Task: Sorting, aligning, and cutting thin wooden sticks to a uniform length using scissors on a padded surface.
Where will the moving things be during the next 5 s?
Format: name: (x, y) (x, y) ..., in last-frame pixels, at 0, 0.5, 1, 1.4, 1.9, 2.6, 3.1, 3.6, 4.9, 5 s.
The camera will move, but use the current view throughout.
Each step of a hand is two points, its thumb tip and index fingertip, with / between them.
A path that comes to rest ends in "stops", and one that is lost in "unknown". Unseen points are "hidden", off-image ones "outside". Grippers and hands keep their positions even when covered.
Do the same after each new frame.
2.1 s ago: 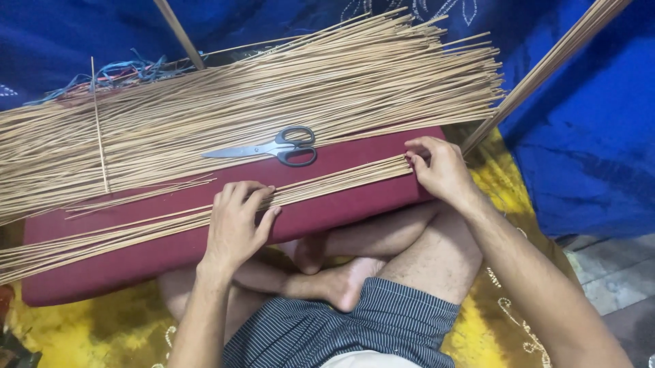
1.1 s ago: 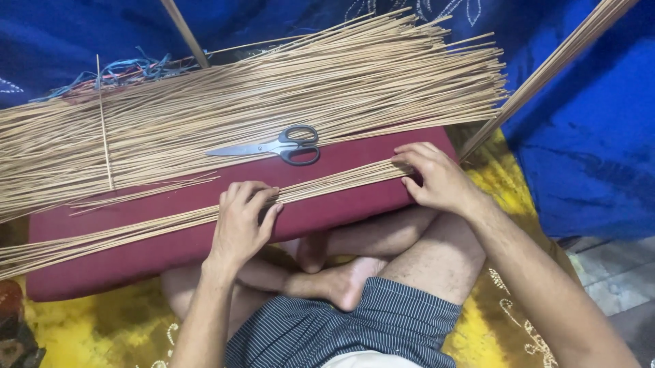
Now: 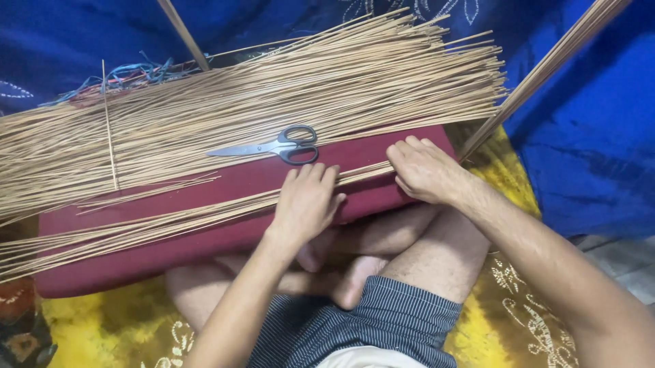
left hand: (341, 198)/(336, 169) (360, 185)/(353, 182) (368, 190)/(356, 182) (341, 195)/(331, 182) (325, 195)/(332, 171) (323, 193)/(326, 183) (317, 186)/(322, 187) (319, 189)/(320, 190) (296, 194)/(300, 186) (296, 195)/(299, 186)
right hand: (401, 180)/(400, 164) (441, 113)/(383, 133) (401, 190)/(393, 149) (410, 169)/(408, 164) (415, 173)/(407, 158) (434, 161)/(426, 153) (432, 163)/(429, 158) (431, 165)/(427, 161) (429, 166)/(423, 153) (437, 163)/(430, 148)

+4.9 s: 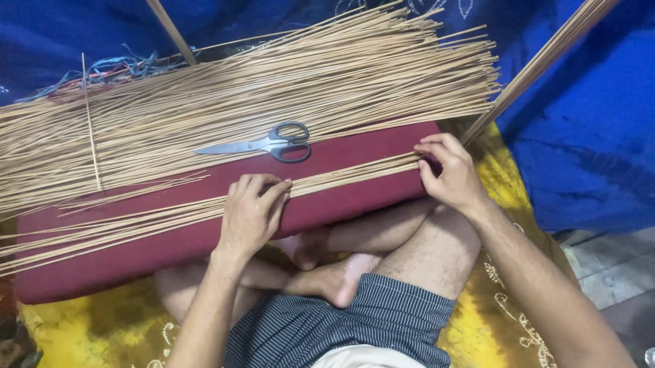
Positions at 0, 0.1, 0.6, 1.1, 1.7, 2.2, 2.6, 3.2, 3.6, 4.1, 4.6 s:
right hand: (422, 164)/(416, 151) (430, 161)/(423, 146) (428, 157)/(423, 141) (429, 156)/(422, 140) (436, 158)/(431, 143) (424, 166)/(421, 150) (422, 162)/(417, 157) (427, 160)/(418, 155) (424, 161)/(414, 151) stops

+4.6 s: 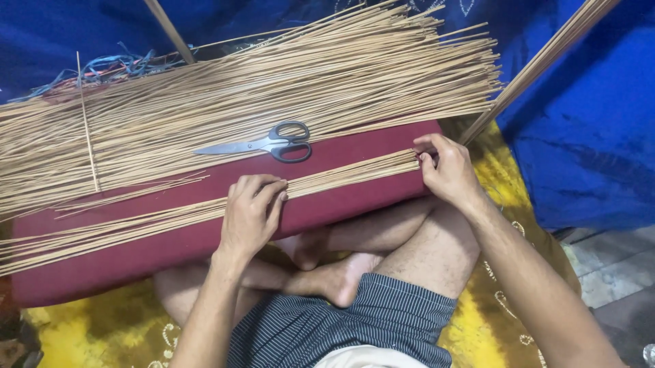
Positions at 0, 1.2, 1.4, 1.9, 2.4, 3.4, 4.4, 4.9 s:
black-handled scissors: (266, 143) (266, 143) (266, 143) (266, 143) (267, 145) (285, 159) (297, 158) (297, 158)
small bundle of thin wooden sticks: (225, 206) (181, 224) stops
short wooden stick offcut: (87, 122) (76, 157) (110, 198) (125, 199) (150, 196) (146, 196) (165, 193) (165, 193)
left hand: (284, 192)/(287, 186) (65, 215)/(65, 209) (76, 228)/(78, 224) (83, 218)/(83, 208) (145, 198)/(146, 193) (158, 195)/(163, 196) (169, 195)/(170, 191) (192, 208)/(191, 203)
right hand: (425, 159)/(415, 145) (201, 172)/(193, 161) (188, 168)/(161, 139) (208, 187)/(211, 186) (254, 162)/(249, 146) (274, 168)/(272, 161) (276, 159)/(276, 150) (276, 148)/(276, 144)

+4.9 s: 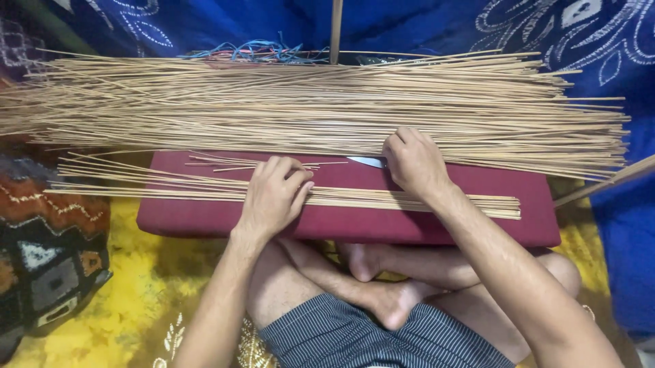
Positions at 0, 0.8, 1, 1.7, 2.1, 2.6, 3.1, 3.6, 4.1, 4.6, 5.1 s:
small bundle of thin wooden sticks: (294, 194) (294, 199) (292, 197) (321, 193) (317, 193) (316, 193) (318, 192) (318, 191) (314, 191) (306, 191) (300, 190)
pair of long thin wooden sticks: hidden (337, 188) (330, 192) hidden hidden hidden (335, 183) (337, 184) (338, 189) (371, 196) (405, 195)
left hand: (308, 183)/(309, 179) (341, 192)/(338, 186) (382, 208)/(382, 184) (367, 194)/(368, 187) (376, 191)/(378, 187) (373, 197)/(374, 185) (378, 185)/(371, 188) (382, 189)/(374, 194) (378, 194)/(371, 204) (420, 204)/(414, 207) (374, 194)/(364, 197)
right hand: (389, 153)/(391, 150) (463, 199)/(462, 194) (444, 201)/(444, 196) (532, 205)/(533, 199) (522, 205)/(523, 199) (527, 205)/(528, 204) (552, 185)/(559, 172) (550, 194)/(562, 181) (552, 193)/(563, 179) (454, 213)/(445, 198) (502, 215)/(499, 217)

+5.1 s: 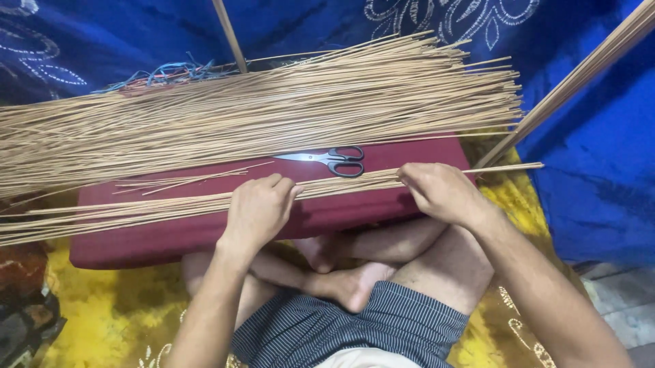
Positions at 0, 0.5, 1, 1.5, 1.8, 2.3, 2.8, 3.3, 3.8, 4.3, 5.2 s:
black-handled scissors: (326, 158) (326, 158) (326, 158) (326, 158) (326, 158) (326, 158) (323, 161) (329, 160) (298, 156) (263, 157) (268, 157)
small bundle of thin wooden sticks: (236, 201) (229, 199) (224, 205) stops
pair of long thin wooden sticks: (322, 183) (346, 183) (355, 192) (367, 195) (346, 199) (313, 190) (316, 203) (307, 205) (310, 206) (301, 207) (345, 235)
left hand: (293, 188)/(285, 193) (321, 189)/(312, 184) (313, 198)/(306, 204) (285, 194)/(275, 198) (272, 191)/(267, 175) (215, 166)/(216, 146) (233, 173)/(237, 158) (237, 180)/(243, 166) (241, 181)/(248, 169) (241, 179)/(251, 165) (247, 179)/(257, 167)
right hand: (410, 183)/(409, 185) (373, 188)/(371, 189) (346, 203)/(333, 194) (342, 203)/(334, 198) (316, 194)/(313, 199) (330, 194)/(325, 206) (341, 172)/(341, 166) (337, 165)/(344, 161) (298, 189)/(328, 163) (268, 162)/(279, 138) (270, 157)/(268, 134)

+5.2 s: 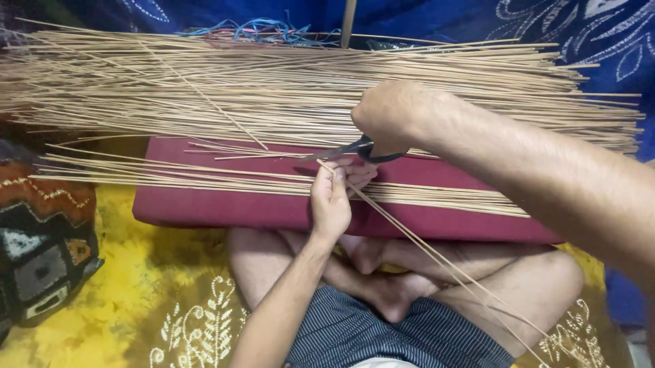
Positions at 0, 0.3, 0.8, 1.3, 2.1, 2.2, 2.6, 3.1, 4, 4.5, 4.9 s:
black-handled scissors: (354, 148) (376, 130) (393, 143) stops
small bundle of thin wooden sticks: (289, 184) (289, 184) (289, 184) (289, 184) (294, 183) (294, 182) (294, 181) (296, 184) (313, 181) stops
pair of long thin wooden sticks: (435, 254) (442, 259) (442, 257) (477, 210) (478, 197) (477, 196) (415, 195) (345, 197) hidden hidden hidden
left hand: (338, 170)/(350, 159) (337, 171)/(348, 161) (329, 172)/(338, 162) (250, 140)/(254, 127) (352, 185)/(346, 185) (354, 185)/(346, 186) (413, 203)/(412, 199) (432, 214)/(433, 200) (443, 191)/(443, 189) (438, 198)/(434, 191) (429, 199)/(434, 190)
right hand: (374, 154)/(377, 128) (400, 152)/(407, 137) (422, 165)/(429, 160) (441, 203)/(438, 216) (488, 199)/(483, 201) (486, 200)/(479, 201) (457, 208)/(456, 212) (460, 213)/(457, 212) (536, 207)/(536, 198) (535, 211)/(534, 201) (542, 213)/(541, 199)

